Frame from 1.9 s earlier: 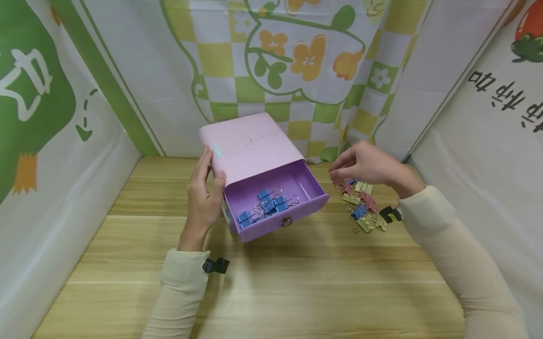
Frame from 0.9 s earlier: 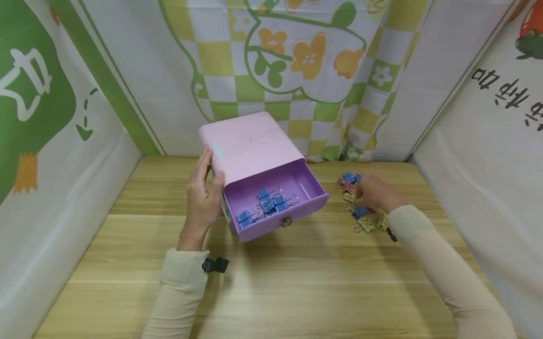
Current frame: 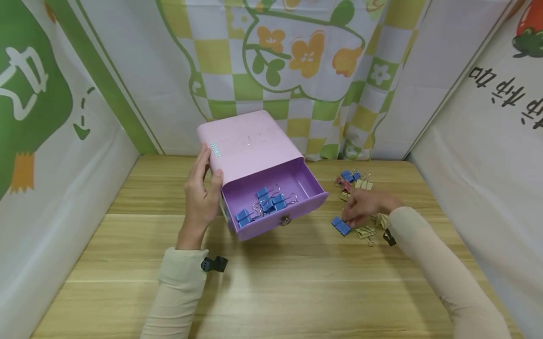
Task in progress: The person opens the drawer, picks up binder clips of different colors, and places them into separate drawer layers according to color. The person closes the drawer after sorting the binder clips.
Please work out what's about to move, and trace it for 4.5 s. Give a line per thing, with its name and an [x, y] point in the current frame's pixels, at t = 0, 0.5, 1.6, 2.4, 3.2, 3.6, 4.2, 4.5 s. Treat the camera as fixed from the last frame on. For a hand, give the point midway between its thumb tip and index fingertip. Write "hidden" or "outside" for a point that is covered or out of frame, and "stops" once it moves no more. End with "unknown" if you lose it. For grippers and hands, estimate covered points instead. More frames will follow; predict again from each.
large blue binder clip: [341, 226] [330, 209] [297, 169] [288, 192] [289, 196] stops
right hand: [335, 218] [328, 203] [299, 164] [287, 182] [305, 167] [325, 157] [344, 162] [344, 163]

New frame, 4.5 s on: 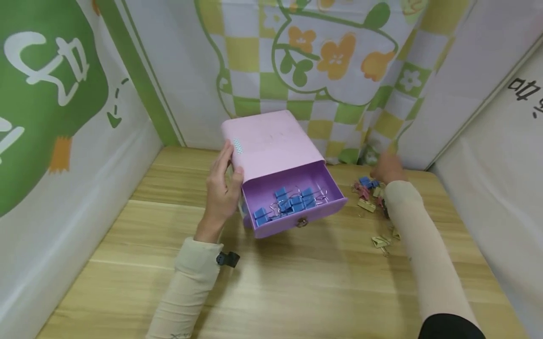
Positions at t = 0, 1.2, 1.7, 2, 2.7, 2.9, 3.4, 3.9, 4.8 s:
large blue binder clip: [365, 182] [353, 178] [355, 165] [348, 160] [309, 176] [305, 177] [294, 184] [293, 187] [292, 188]
right hand: [364, 168] [353, 177] [357, 162] [351, 153] [313, 166] [307, 168] [297, 176] [299, 176] [337, 157]

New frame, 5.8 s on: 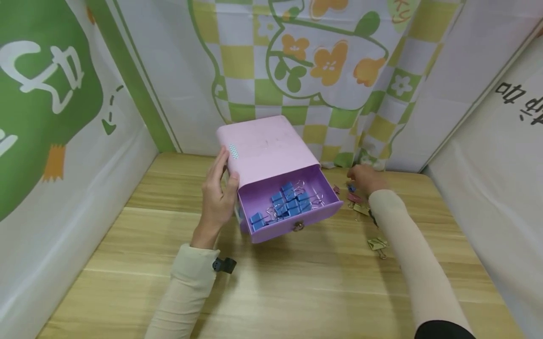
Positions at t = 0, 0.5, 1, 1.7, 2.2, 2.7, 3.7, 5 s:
small blue binder clip: [351, 188] [353, 192] [350, 191] [348, 164] [326, 169] [315, 184] [317, 197] [317, 197]
right hand: [339, 180] [342, 187] [346, 184] [345, 161] [323, 164] [307, 177] [306, 185] [289, 233]

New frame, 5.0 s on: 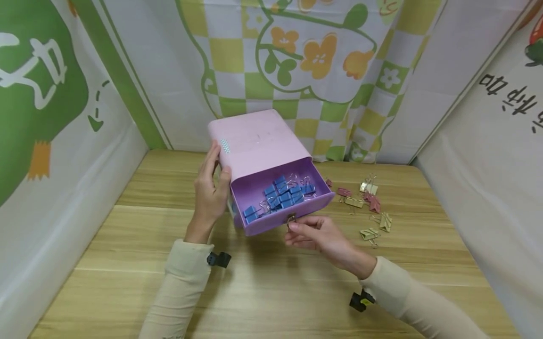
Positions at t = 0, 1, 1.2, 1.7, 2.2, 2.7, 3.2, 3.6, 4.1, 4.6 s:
purple top drawer: [282, 198] [277, 186] [275, 182] [272, 175] stops
light blue middle drawer: hidden [245, 203] [245, 203] [245, 203] [245, 203] [270, 194] [271, 194] [272, 193] [276, 201] [280, 209]
right hand: [282, 226] [272, 199] [268, 193] [263, 183] [262, 185] [270, 200] [263, 202] [262, 203] [270, 214] [279, 232]

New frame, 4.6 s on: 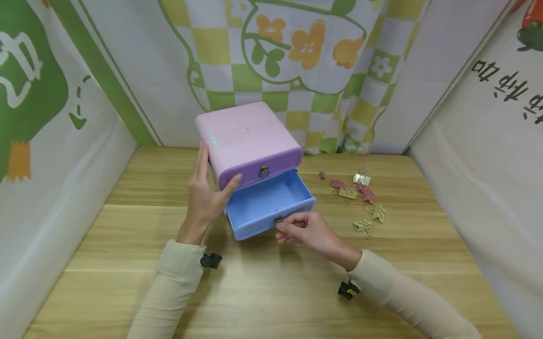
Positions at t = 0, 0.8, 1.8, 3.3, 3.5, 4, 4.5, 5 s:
yellow binder clip: [362, 225] [362, 225] [358, 224] [260, 207] [246, 214] [240, 223] stops
left hand: [216, 159] [205, 153] stops
right hand: [271, 227] [305, 230] [353, 225] [262, 200] [247, 206] [241, 217] [278, 186] [323, 189]

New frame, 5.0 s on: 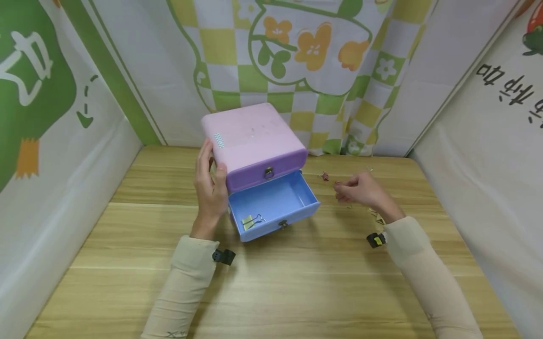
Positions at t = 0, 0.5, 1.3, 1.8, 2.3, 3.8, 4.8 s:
yellow binder clip: [350, 195] [350, 195] [340, 214] [326, 187] [284, 193] [259, 218] [259, 218]
right hand: [326, 190] [345, 195] [339, 207] [327, 187] [288, 187] [293, 190] [366, 202]

